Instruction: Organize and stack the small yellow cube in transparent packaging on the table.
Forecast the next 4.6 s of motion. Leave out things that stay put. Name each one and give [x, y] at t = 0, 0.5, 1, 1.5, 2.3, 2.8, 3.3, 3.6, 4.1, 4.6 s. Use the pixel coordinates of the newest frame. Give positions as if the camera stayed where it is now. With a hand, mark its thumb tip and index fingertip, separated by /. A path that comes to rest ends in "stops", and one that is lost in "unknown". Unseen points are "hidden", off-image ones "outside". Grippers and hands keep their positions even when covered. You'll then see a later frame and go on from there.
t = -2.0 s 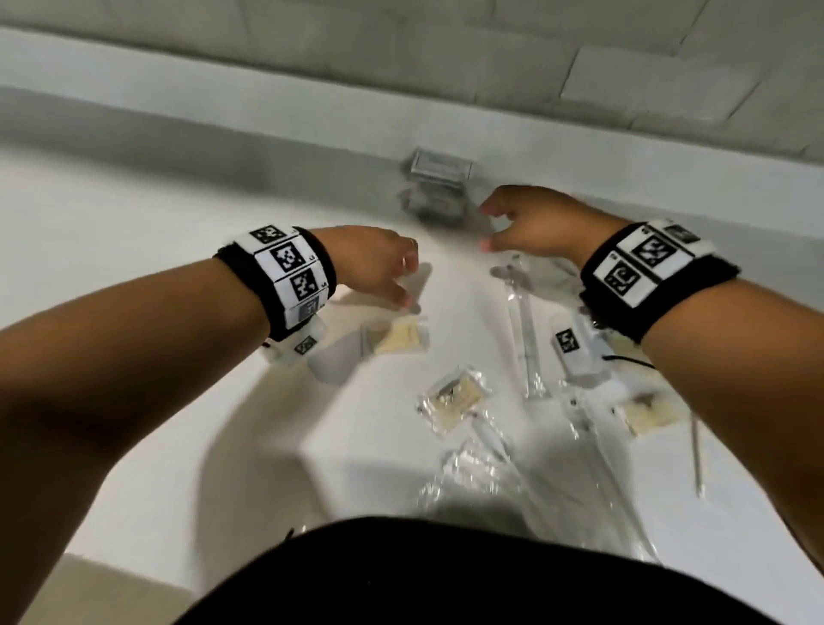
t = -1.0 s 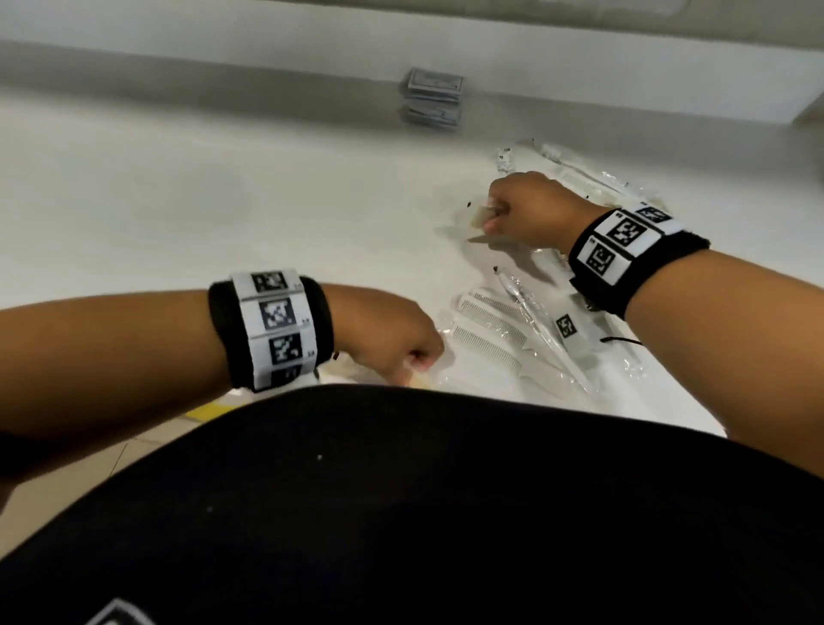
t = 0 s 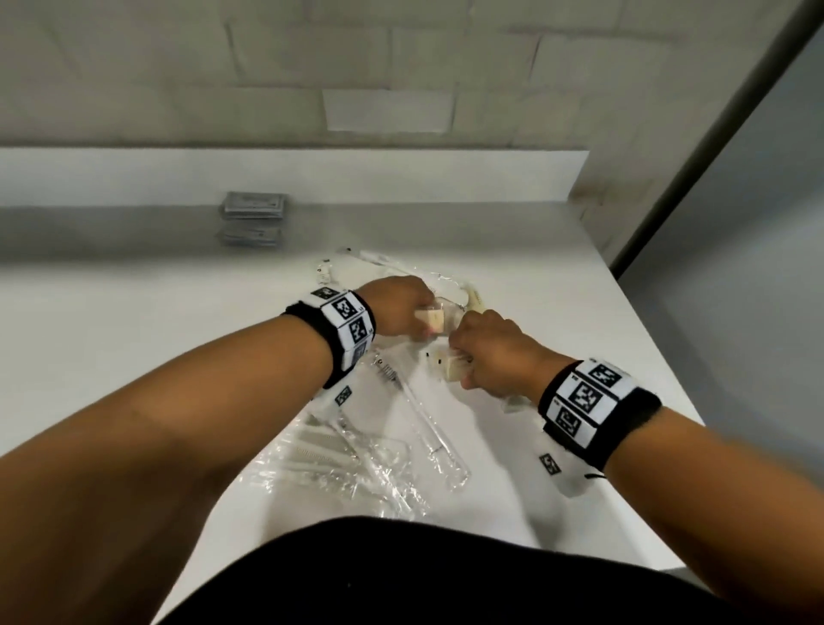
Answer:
yellow soap in clear wrapper: [434, 318] [427, 368] [425, 265] [397, 292] [362, 266] [287, 253] [217, 280] [160, 270] [123, 291] [94, 318]
yellow soap in clear wrapper: [452, 366] [488, 278] [448, 311] [463, 316] [393, 254] [300, 265] [261, 267] [203, 283] [154, 328] [221, 385]
left hand: [433, 334]/[425, 313] [422, 387]/[425, 353] [430, 279]/[414, 253] [401, 301]/[384, 281] [335, 226]/[394, 236] [316, 239]/[342, 244] [243, 252]/[263, 267] [214, 276]/[211, 262] [170, 302]/[165, 296] [115, 313]/[124, 299]
right hand: [463, 383]/[453, 354] [476, 299]/[488, 292] [466, 333]/[463, 296] [473, 340]/[477, 329] [387, 243]/[383, 234] [323, 275]/[341, 242] [294, 268]/[285, 245] [261, 250]/[238, 229] [189, 279]/[197, 281] [227, 352]/[253, 348]

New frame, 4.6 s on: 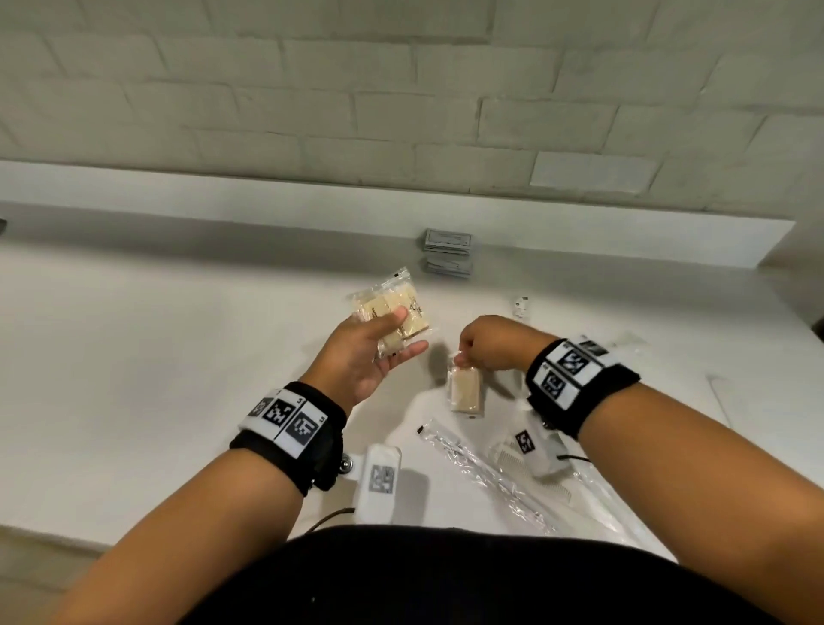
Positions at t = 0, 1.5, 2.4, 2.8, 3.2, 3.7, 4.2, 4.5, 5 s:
yellow soap in clear wrapper: [384, 313] [378, 307] [382, 336] [371, 310] [365, 316] [385, 333] [358, 320] [364, 315] [370, 320]
yellow soap in clear wrapper: hidden [445, 297] [453, 379] [453, 379] [453, 379] [453, 379] hidden hidden hidden
yellow soap in clear wrapper: hidden hidden [404, 308] [409, 313] [412, 276] [452, 338] [453, 376] stops
yellow soap in clear wrapper: hidden hidden hidden hidden hidden hidden [394, 324] [401, 313] [434, 322]
left hand: [407, 311]/[405, 302] [404, 298]/[406, 292] [385, 297]/[399, 309] [403, 316]/[400, 299] [390, 310]/[386, 303] [385, 329]/[401, 320] [389, 324]/[382, 317] [394, 316]/[391, 311] [395, 324]/[401, 319]
right hand: [455, 361]/[471, 362] [441, 283]/[451, 282] [418, 308]/[407, 294] [423, 305]/[429, 309] [435, 292]/[446, 286] [456, 310]/[454, 309] [417, 298]/[423, 308] [415, 319]/[423, 320] [436, 282]/[438, 288]

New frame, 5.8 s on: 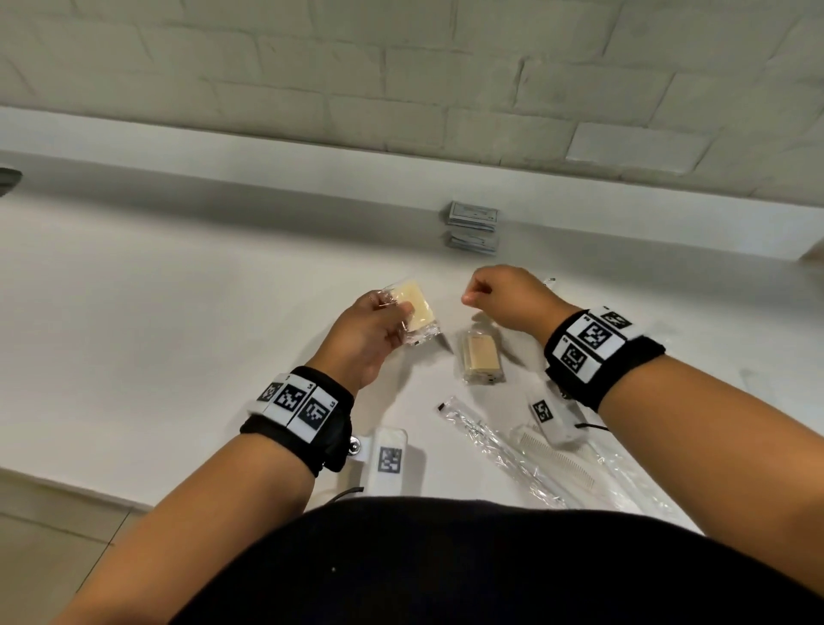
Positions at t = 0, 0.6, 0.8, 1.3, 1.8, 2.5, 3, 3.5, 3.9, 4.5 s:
yellow soap in clear wrapper: [412, 307] [426, 287] [428, 286] [431, 278] [503, 313] [493, 355] [468, 316] [465, 318] [464, 323] [461, 330]
left hand: [408, 311]/[403, 302] [416, 295]/[407, 273] [421, 292]/[414, 267] [432, 296]/[416, 284] [421, 304]/[416, 300] [468, 352]/[470, 357] [460, 338]/[436, 291] [469, 341]/[454, 286] [463, 343]/[460, 295] [456, 351]/[452, 304]
right hand: [466, 296]/[469, 300] [445, 272]/[445, 272] [443, 285]/[450, 291] [447, 278]/[456, 267] [498, 283]/[492, 288] [494, 341]/[506, 351] [474, 332]/[477, 313] [476, 346]/[478, 288] [475, 335]/[469, 308] [475, 342]/[469, 319]

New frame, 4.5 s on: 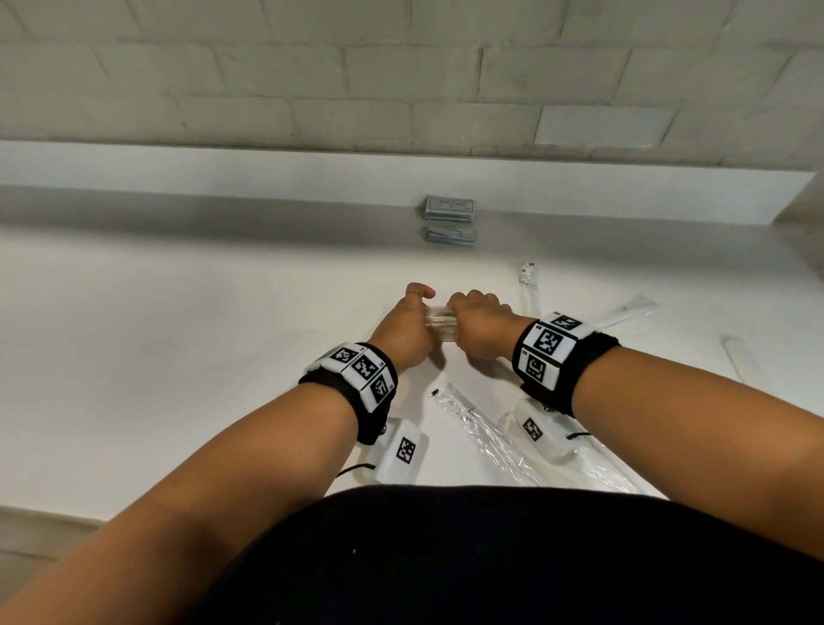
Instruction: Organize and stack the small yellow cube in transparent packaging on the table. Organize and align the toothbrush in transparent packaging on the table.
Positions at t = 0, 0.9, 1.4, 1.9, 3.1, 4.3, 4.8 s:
yellow soap in clear wrapper: [442, 322] [507, 222] [507, 217] stops
toothbrush in clear wrapper: [529, 291] [529, 291] [529, 291] [529, 291] [524, 387] [683, 385] [624, 241]
toothbrush in clear wrapper: [487, 436] [487, 436] [487, 436] [487, 436] [487, 436] [661, 431] [617, 274]
toothbrush in clear wrapper: hidden hidden hidden hidden [586, 334] [713, 382] [687, 260]
toothbrush in clear wrapper: hidden hidden hidden hidden [616, 411] [739, 421] [712, 286]
toothbrush in clear wrapper: hidden hidden hidden hidden [605, 443] [768, 436] [751, 293]
left hand: [441, 343]/[433, 298] [513, 221]/[506, 218] [505, 206]/[504, 214] [504, 198]/[484, 196] [489, 409]/[487, 389] [612, 416]/[589, 400] [598, 283]/[572, 269]
right hand: [458, 333]/[451, 310] [512, 218]/[518, 218] [516, 207]/[520, 203] [522, 202]/[520, 206] [611, 326]/[589, 305] [733, 390]/[709, 357] [719, 271]/[704, 243]

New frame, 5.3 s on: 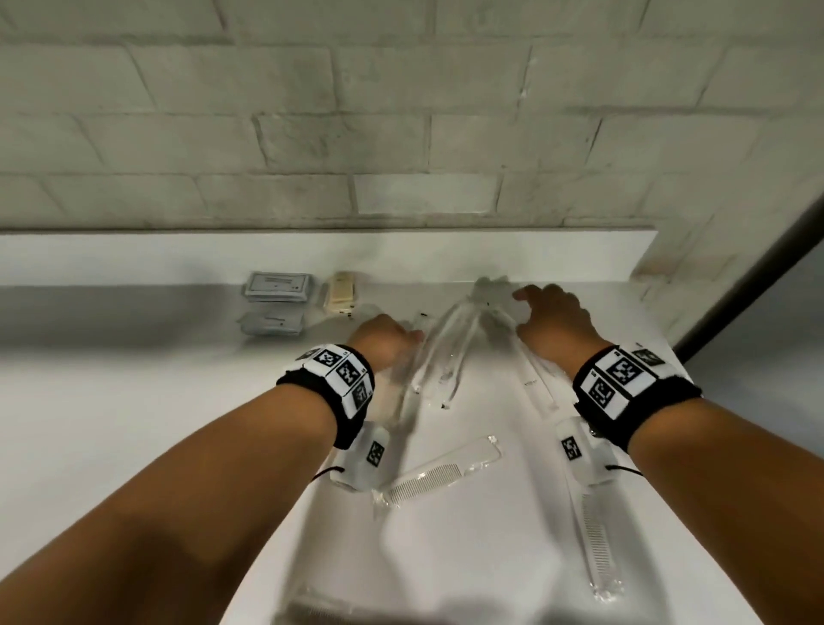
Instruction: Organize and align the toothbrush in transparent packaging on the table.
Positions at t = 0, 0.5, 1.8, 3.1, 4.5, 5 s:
toothbrush in clear wrapper: [418, 367] [401, 370] [405, 362] [396, 335] [395, 312] [395, 312]
toothbrush in clear wrapper: [444, 348] hidden [432, 363] [419, 342] [412, 305] [412, 305]
toothbrush in clear wrapper: [461, 354] [464, 370] [486, 368] [440, 356] [429, 306] [429, 306]
toothbrush in clear wrapper: [521, 354] hidden hidden [529, 340] [523, 308] [464, 316]
toothbrush in clear wrapper: [534, 374] hidden hidden hidden [543, 353] [543, 353]
left hand: [426, 331]/[407, 352] [410, 372]/[382, 385] [421, 373]/[417, 328] [433, 417]/[420, 336] [459, 392]/[450, 335] [453, 395]/[451, 337]
right hand: [523, 325]/[517, 295] [465, 351]/[449, 351] [510, 331]/[476, 320] [445, 394]/[439, 348] [530, 318]/[543, 321] [488, 342]/[477, 337]

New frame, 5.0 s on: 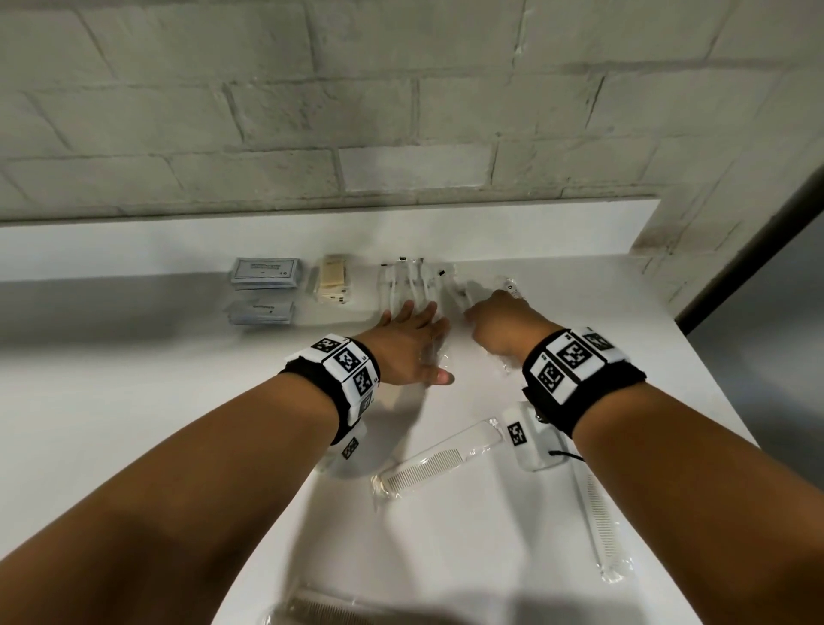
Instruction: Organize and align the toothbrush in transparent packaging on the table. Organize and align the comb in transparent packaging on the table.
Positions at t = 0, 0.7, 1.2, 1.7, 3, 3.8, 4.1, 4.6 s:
toothbrush in clear wrapper: [461, 296] [458, 302] [445, 305] stops
toothbrush in clear wrapper: [512, 294] [515, 307] [517, 317] [489, 305] [459, 308] stops
white comb in clear wrapper: [438, 461] [438, 461] [438, 461] [438, 461] [455, 462] [305, 582] outside [336, 588]
white comb in clear wrapper: [601, 515] [601, 515] [601, 515] [601, 515] [601, 515] [471, 616] outside outside
white comb in clear wrapper: [363, 617] [363, 617] [363, 617] [363, 617] [363, 617] [363, 617] [363, 617] [364, 585]
left hand: [452, 378]/[448, 318] [465, 380]/[465, 302] [463, 377]/[459, 315] [462, 374]/[456, 314] [466, 469]/[456, 418] [323, 600]/[313, 543] outside/[351, 583] [338, 619]/[327, 569]
right hand: [486, 322]/[474, 317] [483, 301]/[472, 278] [531, 327]/[533, 332] [493, 310]/[484, 292] [549, 399]/[550, 375] [510, 566]/[507, 523] [493, 593]/[496, 562] outside/[507, 586]

